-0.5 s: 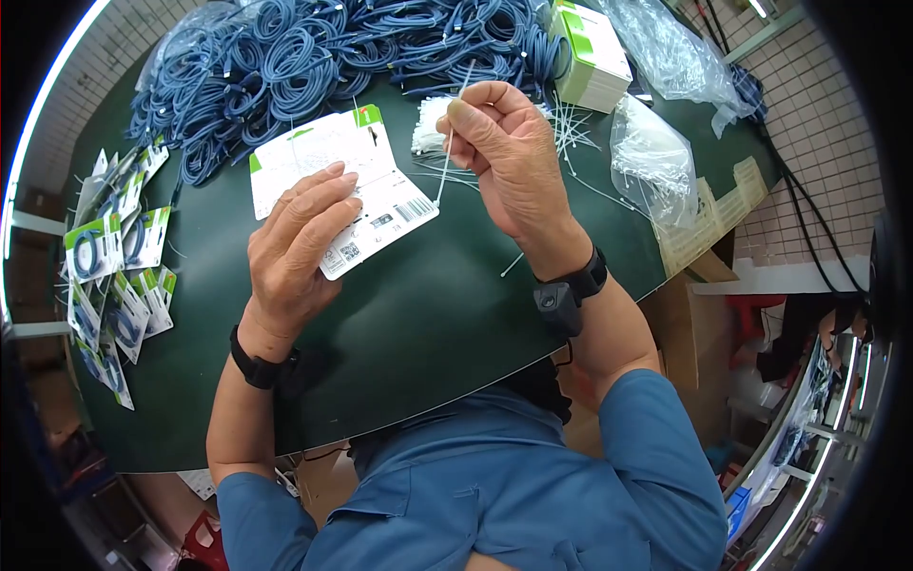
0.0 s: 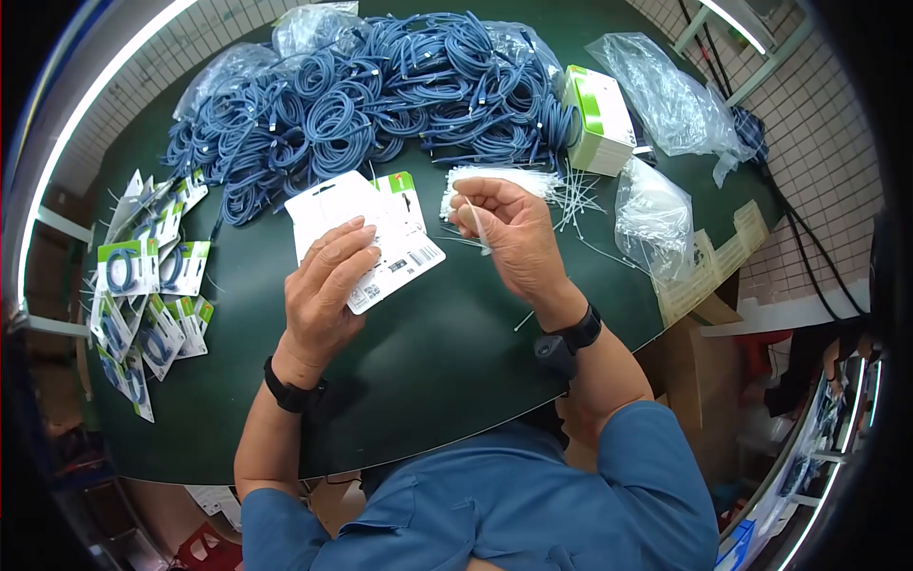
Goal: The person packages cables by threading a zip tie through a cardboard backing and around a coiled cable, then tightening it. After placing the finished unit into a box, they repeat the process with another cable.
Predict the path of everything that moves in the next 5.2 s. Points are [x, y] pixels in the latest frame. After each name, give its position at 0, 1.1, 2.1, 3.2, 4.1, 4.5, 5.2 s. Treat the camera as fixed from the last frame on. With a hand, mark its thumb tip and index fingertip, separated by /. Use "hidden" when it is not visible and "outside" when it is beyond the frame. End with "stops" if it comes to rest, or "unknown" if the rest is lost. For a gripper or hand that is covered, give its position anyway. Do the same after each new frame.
white and green backing card with coiled blue cable: [362, 240] [373, 236] [373, 241] [428, 318] [401, 282] stops
white zip tie: [475, 221] [467, 199] [467, 263] [486, 284] [396, 266] stops
left hand: [381, 270]/[375, 252] [394, 265]/[383, 247] [400, 272]/[380, 264] [451, 335]/[454, 319] [359, 234]/[375, 221] [361, 236]/[375, 225] [367, 238]/[381, 232]
right hand: [463, 199]/[455, 191] [470, 207]/[470, 198] [434, 266]/[437, 251] [470, 318]/[466, 310] [419, 285]/[395, 266] [410, 282]/[388, 275] [420, 284]/[397, 277]

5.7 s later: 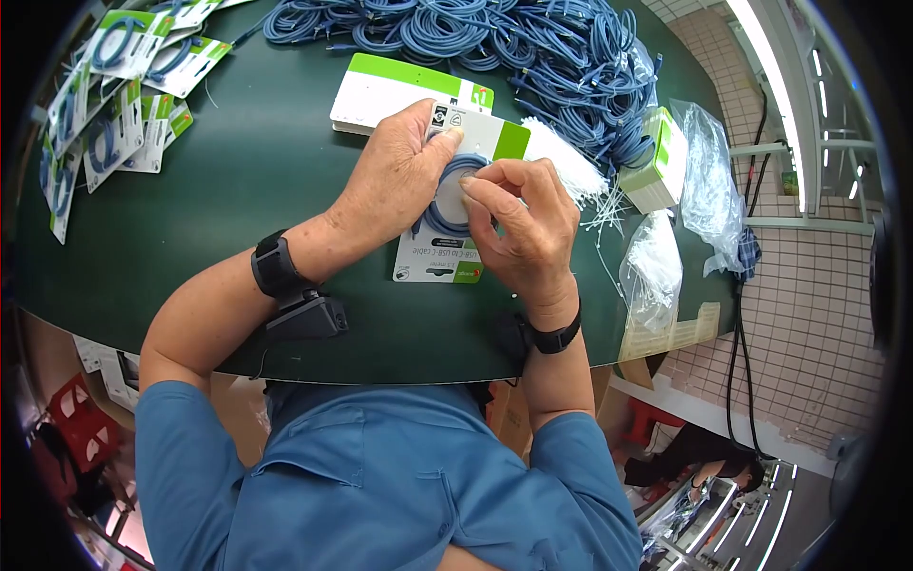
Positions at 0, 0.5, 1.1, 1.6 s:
white and green backing card with coiled blue cable: [456, 197] [458, 200] [483, 187] [481, 188]
white zip tie: [465, 181] [475, 178] [504, 173] [491, 196]
left hand: [455, 130]/[466, 133] [462, 139]/[473, 143] [490, 177]/[487, 147] [484, 162]/[492, 142]
right hand: [479, 195]/[471, 186] [488, 184]/[485, 178] [508, 180]/[516, 177] [478, 217]/[492, 217]

